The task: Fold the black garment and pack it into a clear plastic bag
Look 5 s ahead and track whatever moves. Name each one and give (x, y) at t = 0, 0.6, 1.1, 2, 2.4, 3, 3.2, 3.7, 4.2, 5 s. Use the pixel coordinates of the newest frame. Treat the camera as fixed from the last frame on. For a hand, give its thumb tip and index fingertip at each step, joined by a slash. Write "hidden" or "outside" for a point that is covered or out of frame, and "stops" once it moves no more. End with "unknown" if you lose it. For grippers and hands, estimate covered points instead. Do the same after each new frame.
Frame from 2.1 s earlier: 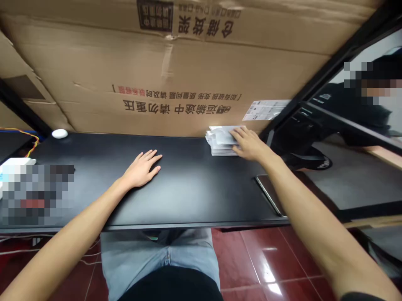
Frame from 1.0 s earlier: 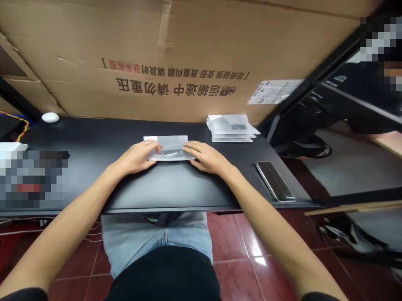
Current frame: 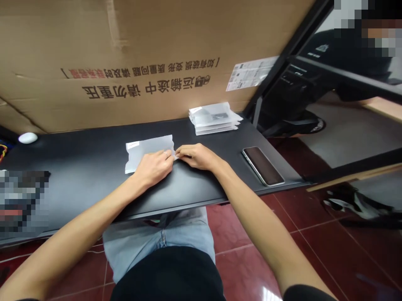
frosted plastic bag: (150, 153) (152, 156) (152, 154) (147, 154) (142, 154) (132, 147) (106, 147) (89, 140) stops
black fabric garment: hidden hidden hidden (149, 166) (160, 182) (180, 172) (180, 168) (180, 167) (176, 168) (157, 169)
left hand: (170, 159)/(168, 165) (137, 176)/(134, 169) (142, 170)/(141, 171) (137, 166)/(139, 167) (119, 170)/(128, 168) (146, 163)/(144, 151) (126, 155)/(121, 146) (125, 142)/(116, 134) (152, 153)/(149, 143) (129, 177)/(124, 157)
right hand: (180, 156)/(176, 160) (180, 157)/(179, 160) (179, 158)/(179, 160) (158, 161)/(152, 159) (179, 177)/(162, 178) (199, 171)/(182, 172) (200, 166)/(182, 165) (199, 169)/(180, 163) (196, 165)/(176, 161) (186, 174)/(182, 172)

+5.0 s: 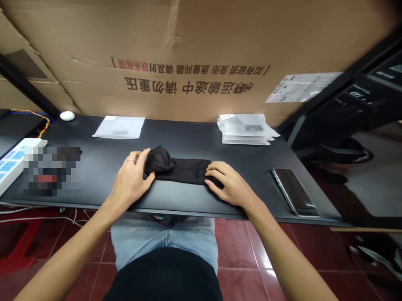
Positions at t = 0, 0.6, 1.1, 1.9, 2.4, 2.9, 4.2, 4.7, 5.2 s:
frosted plastic bag: (244, 125) (244, 125) (244, 125) (244, 125) (244, 125) (244, 125) (176, 160) stops
black fabric garment: (179, 168) (168, 163) (169, 167) (167, 182) (166, 182) (168, 178) (165, 183) stops
left hand: (150, 170)/(149, 150) (126, 162)/(116, 146) (137, 150)/(138, 147) (154, 167)/(158, 164) (161, 146)/(161, 129) (157, 169)/(162, 150) (155, 184)/(159, 165) (189, 173)/(190, 167) (204, 171)/(203, 175)
right hand: (207, 180)/(204, 177) (211, 171)/(209, 161) (210, 158)/(211, 157) (207, 172)/(199, 168) (195, 148)/(194, 134) (193, 168)/(191, 147) (188, 172)/(173, 161) (208, 171)/(201, 171) (209, 172)/(205, 176)

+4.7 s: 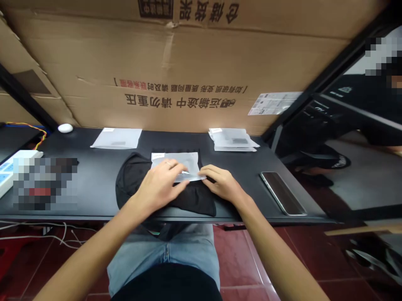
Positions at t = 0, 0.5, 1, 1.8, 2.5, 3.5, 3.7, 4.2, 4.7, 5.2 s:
frosted plastic bag: (176, 166) (173, 168) (175, 166) (179, 168) (179, 166) (123, 133) (120, 136) (118, 137) stops
black fabric garment: hidden hidden hidden hidden (171, 180) (193, 169) (193, 171) (195, 169) (195, 172) (182, 169)
left hand: (186, 179)/(187, 172) (200, 176)/(199, 181) (178, 177)/(174, 184) (164, 178)/(161, 180) (157, 166)/(153, 162) (106, 128)/(109, 129) (100, 135)/(104, 134) (103, 137)/(101, 131) (198, 181)/(198, 169) (169, 171)/(169, 155)
right hand: (204, 177)/(197, 177) (204, 178)/(201, 181) (202, 179)/(202, 185) (206, 176)/(206, 180) (181, 178)/(170, 168) (212, 170)/(198, 167) (214, 168)/(201, 167) (215, 170)/(203, 168) (213, 169)/(209, 164) (202, 173)/(199, 170)

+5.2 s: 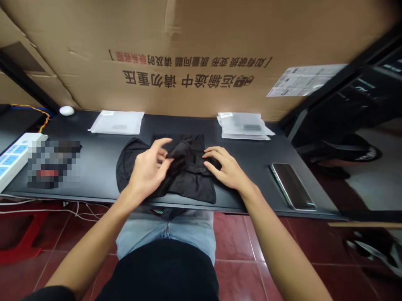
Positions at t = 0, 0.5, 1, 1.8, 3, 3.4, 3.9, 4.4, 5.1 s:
frosted plastic bag: (242, 123) (242, 123) (242, 123) (242, 123) (242, 123) (242, 123) (242, 123) (239, 124) (181, 137)
black fabric garment: (184, 157) (177, 159) (163, 154) (162, 162) (165, 169) (164, 167) (162, 166) (164, 173) (164, 173)
left hand: (170, 158)/(171, 142) (165, 166)/(164, 152) (118, 152)/(111, 143) (121, 167)/(125, 164) (169, 145)/(171, 127) (162, 157)/(159, 135) (149, 180)/(144, 149) (145, 173)/(145, 154) (144, 173)/(145, 155)
right hand: (205, 162)/(203, 159) (205, 162)/(203, 159) (205, 162)/(202, 155) (209, 166)/(205, 163) (186, 146)/(185, 134) (182, 168)/(183, 142) (188, 197)/(189, 155) (245, 134)/(253, 118) (195, 150)/(187, 143)

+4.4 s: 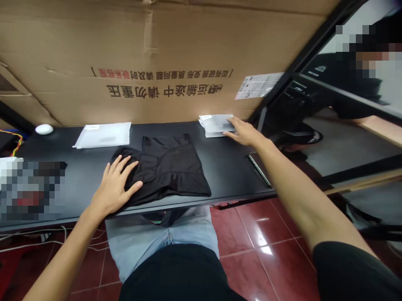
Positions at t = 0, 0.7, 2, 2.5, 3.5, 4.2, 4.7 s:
frosted plastic bag: (217, 124) (171, 141) (166, 156) (173, 152) (172, 156) (170, 155) (148, 129)
black fabric garment: hidden hidden hidden hidden (175, 163) (170, 165) (167, 170)
left hand: (140, 180)/(138, 162) (140, 180)/(138, 163) (192, 163)/(192, 162) (175, 160)/(174, 164) (160, 159)/(158, 161) (158, 156)/(154, 150) (126, 128)/(127, 123)
right hand: (224, 132)/(228, 118) (185, 151)/(177, 146) (199, 163)/(193, 165) (202, 159)/(196, 162) (190, 166)/(190, 159) (181, 162)/(176, 162) (187, 171)/(169, 166)

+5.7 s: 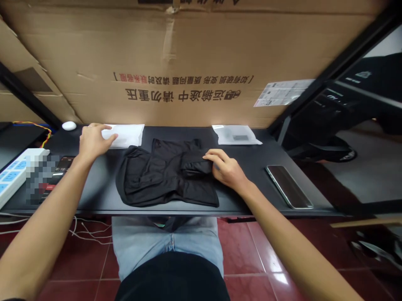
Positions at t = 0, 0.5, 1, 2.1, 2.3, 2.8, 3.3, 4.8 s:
black fabric garment: (197, 165) (196, 167) (186, 159) (158, 161) (164, 160) (166, 161) (162, 175) (169, 171)
left hand: (120, 135)/(114, 130) (200, 175)/(203, 163) (172, 164)/(178, 141) (124, 163)/(113, 151) (131, 159)/(130, 151) (131, 157)/(133, 156) (116, 189)/(122, 184) (164, 164)/(167, 147)
right hand: (216, 163)/(202, 157) (218, 164)/(211, 159) (205, 171)/(199, 165) (202, 172)/(196, 167) (206, 164)/(201, 155) (209, 162)/(206, 160) (212, 201)/(210, 196) (187, 172)/(187, 150)

